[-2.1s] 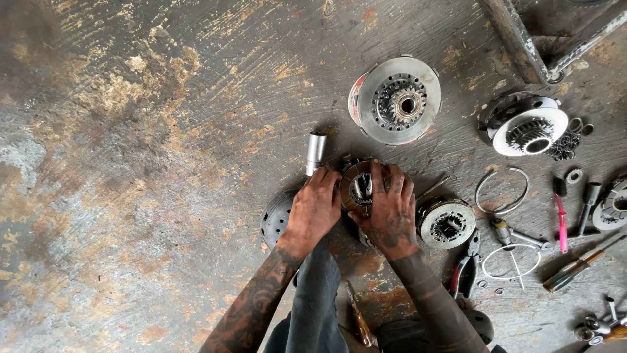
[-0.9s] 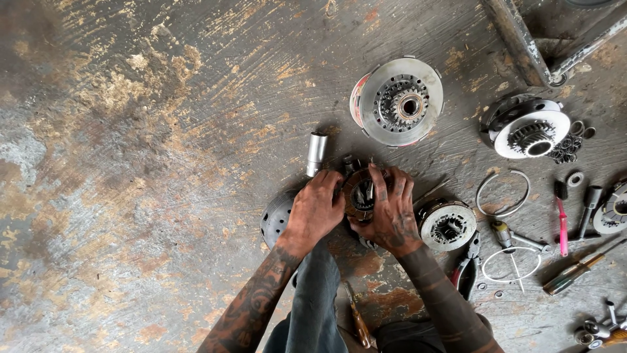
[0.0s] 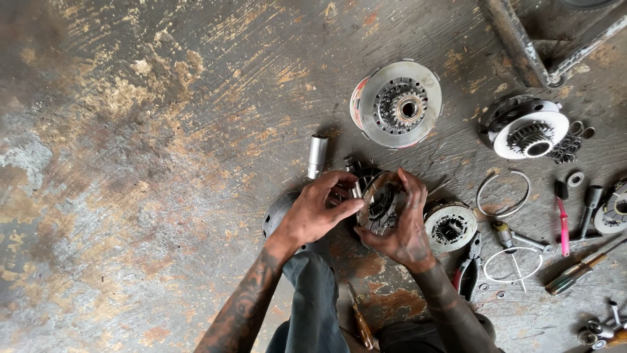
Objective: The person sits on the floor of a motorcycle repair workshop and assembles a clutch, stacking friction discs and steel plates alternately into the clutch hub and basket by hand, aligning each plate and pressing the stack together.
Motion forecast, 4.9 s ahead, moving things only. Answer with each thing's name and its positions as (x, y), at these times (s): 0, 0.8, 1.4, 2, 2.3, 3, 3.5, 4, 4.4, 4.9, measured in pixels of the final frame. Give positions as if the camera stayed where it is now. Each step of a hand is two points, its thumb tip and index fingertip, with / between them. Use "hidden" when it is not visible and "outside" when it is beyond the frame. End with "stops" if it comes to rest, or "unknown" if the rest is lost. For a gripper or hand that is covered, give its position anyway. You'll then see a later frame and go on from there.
brown clutch friction disc: (380, 201) outside hidden outside outside outside outside outside outside outside
slotted steel clutch plate: (362, 199) outside hidden hidden outside outside outside outside outside outside
left hand: (361, 202)/(354, 181) outside/(480, 313) unknown
right hand: (358, 227)/(401, 165) outside/(534, 340) unknown

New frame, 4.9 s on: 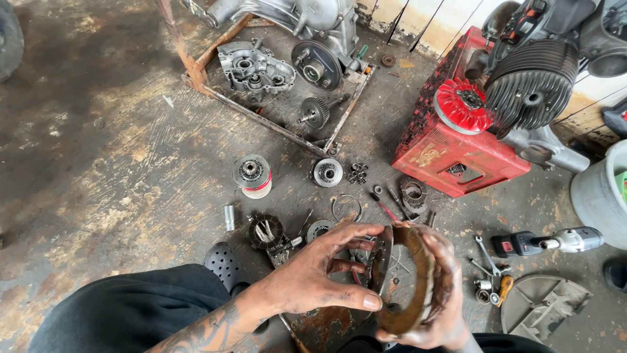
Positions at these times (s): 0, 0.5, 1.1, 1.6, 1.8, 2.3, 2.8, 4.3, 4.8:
brown clutch friction disc: (407, 279) (455, 266) (440, 264) (419, 256) (428, 265) (462, 252) (473, 257) (400, 262) (377, 271)
slotted steel clutch plate: (380, 269) (331, 245) (318, 234) (330, 240) (327, 244) (322, 243) (322, 243) (342, 252) (370, 266)
left hand: (371, 306)/(383, 235) (322, 243)/(338, 207) (297, 218)/(328, 206) (313, 228)/(335, 210) (311, 230)/(336, 213) (307, 233)/(331, 213) (307, 232)/(331, 214) (341, 261)/(352, 210) (365, 281)/(379, 233)
right hand: (378, 332)/(425, 235) (403, 324)/(419, 216) (467, 305)/(413, 217) (405, 303)/(445, 217) (439, 317)/(442, 209) (532, 270)/(438, 213) (530, 282)/(451, 217) (388, 309)/(407, 218) (365, 311)/(394, 244)

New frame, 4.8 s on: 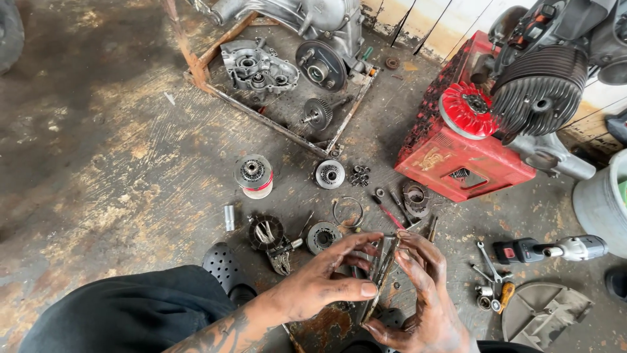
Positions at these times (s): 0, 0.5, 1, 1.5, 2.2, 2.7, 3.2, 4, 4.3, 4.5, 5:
brown clutch friction disc: (380, 279) (375, 285) (377, 273) (364, 272) (365, 277) (392, 270) (444, 235) (457, 225) (468, 217) (456, 230) (398, 257)
slotted steel clutch plate: (373, 275) (371, 283) (374, 272) (360, 274) (362, 278) (364, 272) (342, 264) (335, 239) (264, 154) (220, 142) (251, 205)
left hand: (368, 290)/(382, 241) (363, 280)/(384, 250) (371, 301)/(382, 237) (340, 255)/(376, 237) (343, 245)/(377, 261) (343, 244)/(378, 253) (320, 239)/(360, 246) (315, 217)/(355, 218) (234, 130)/(284, 121) (192, 114)/(236, 128) (243, 191)/(266, 197)
right hand: (366, 319)/(398, 252) (371, 331)/(398, 252) (369, 310)/(393, 244) (368, 345)/(392, 251) (355, 344)/(389, 237) (396, 328)/(404, 222) (499, 254)/(428, 210) (498, 242)/(447, 210) (505, 220)/(465, 204) (484, 231)/(451, 221) (384, 280)/(401, 238)

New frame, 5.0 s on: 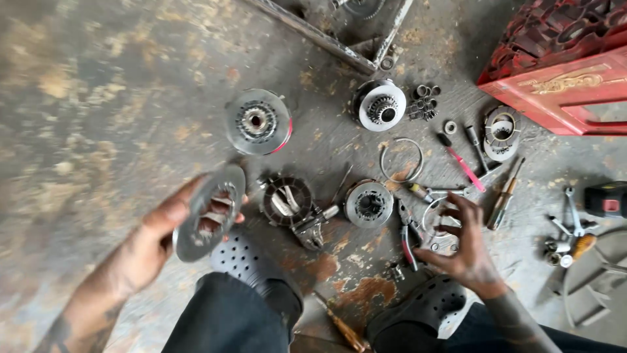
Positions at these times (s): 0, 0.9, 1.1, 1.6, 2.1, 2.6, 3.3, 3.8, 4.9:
brown clutch friction disc: (438, 226) (377, 210) (377, 211) (379, 213) (379, 208) (382, 198) (359, 206) (328, 166) (366, 192)
slotted steel clutch plate: (210, 213) (226, 227) (227, 230) (231, 232) (225, 221) (223, 214) (223, 219) (237, 225) (295, 205)
left hand: (182, 205)/(235, 169) (207, 233)/(235, 202) (210, 233)/(241, 202) (215, 232)/(246, 206) (207, 220)/(242, 197) (206, 210)/(240, 192) (202, 212)/(238, 194) (222, 219)/(249, 202) (300, 230)/(303, 182)
right hand: (415, 255)/(447, 194) (362, 237)/(383, 184) (363, 236)/(381, 182) (369, 240)/(382, 182) (371, 236)/(381, 177) (370, 225)/(383, 170) (393, 197)/(343, 194) (328, 210)/(337, 135) (357, 229)/(378, 164)

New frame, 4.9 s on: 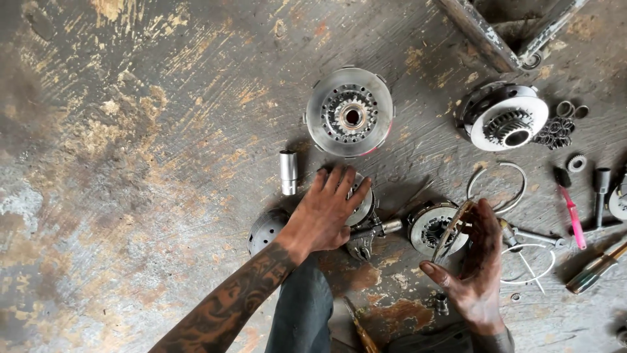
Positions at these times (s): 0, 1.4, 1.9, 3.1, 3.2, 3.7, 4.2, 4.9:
brown clutch friction disc: (452, 230) (429, 220) (432, 219) (438, 221) (437, 222) (550, 161) (549, 141) (549, 141)
slotted steel clutch plate: (348, 198) (348, 194) (345, 197) (347, 198) (343, 200) (352, 202) (368, 207) hidden
dark tabbed clutch friction disc: (350, 201) (350, 201) (350, 201) (352, 198) (348, 200) (362, 203) (380, 207) hidden
left hand: (344, 226)/(366, 176) (332, 190)/(325, 167) (331, 197)/(328, 171) (328, 193)/(327, 168) (330, 199)/(327, 168) (348, 213)/(345, 188) (358, 232)/(360, 190) unknown
right hand: (423, 269)/(483, 202) (402, 263)/(450, 199) (402, 262)/(449, 199) (396, 261)/(449, 200) (397, 262)/(451, 201) (465, 173)/(577, 146) (468, 163)/(588, 139) unknown

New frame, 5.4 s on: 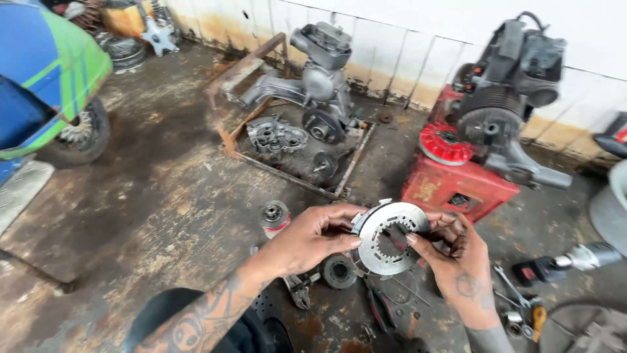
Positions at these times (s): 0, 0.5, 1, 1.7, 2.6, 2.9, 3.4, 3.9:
slotted steel clutch plate: (393, 238) (442, 281) (411, 286) (389, 264) stops
dark tabbed clutch friction disc: (386, 236) (371, 252) (377, 256) (385, 258) (386, 266) stops
left hand: (356, 245)/(371, 218) (345, 268)/(349, 241) (353, 276)/(357, 249) (363, 284)/(369, 258) (366, 284)/(370, 259) (367, 289)/(372, 263) (376, 294)/(382, 266) (377, 299)/(383, 268)
right hand: (414, 243)/(425, 222) (466, 282)/(467, 264) (433, 288)/(432, 273) (403, 263)/(414, 248) (400, 263)/(411, 252) (398, 265)/(405, 252) stops

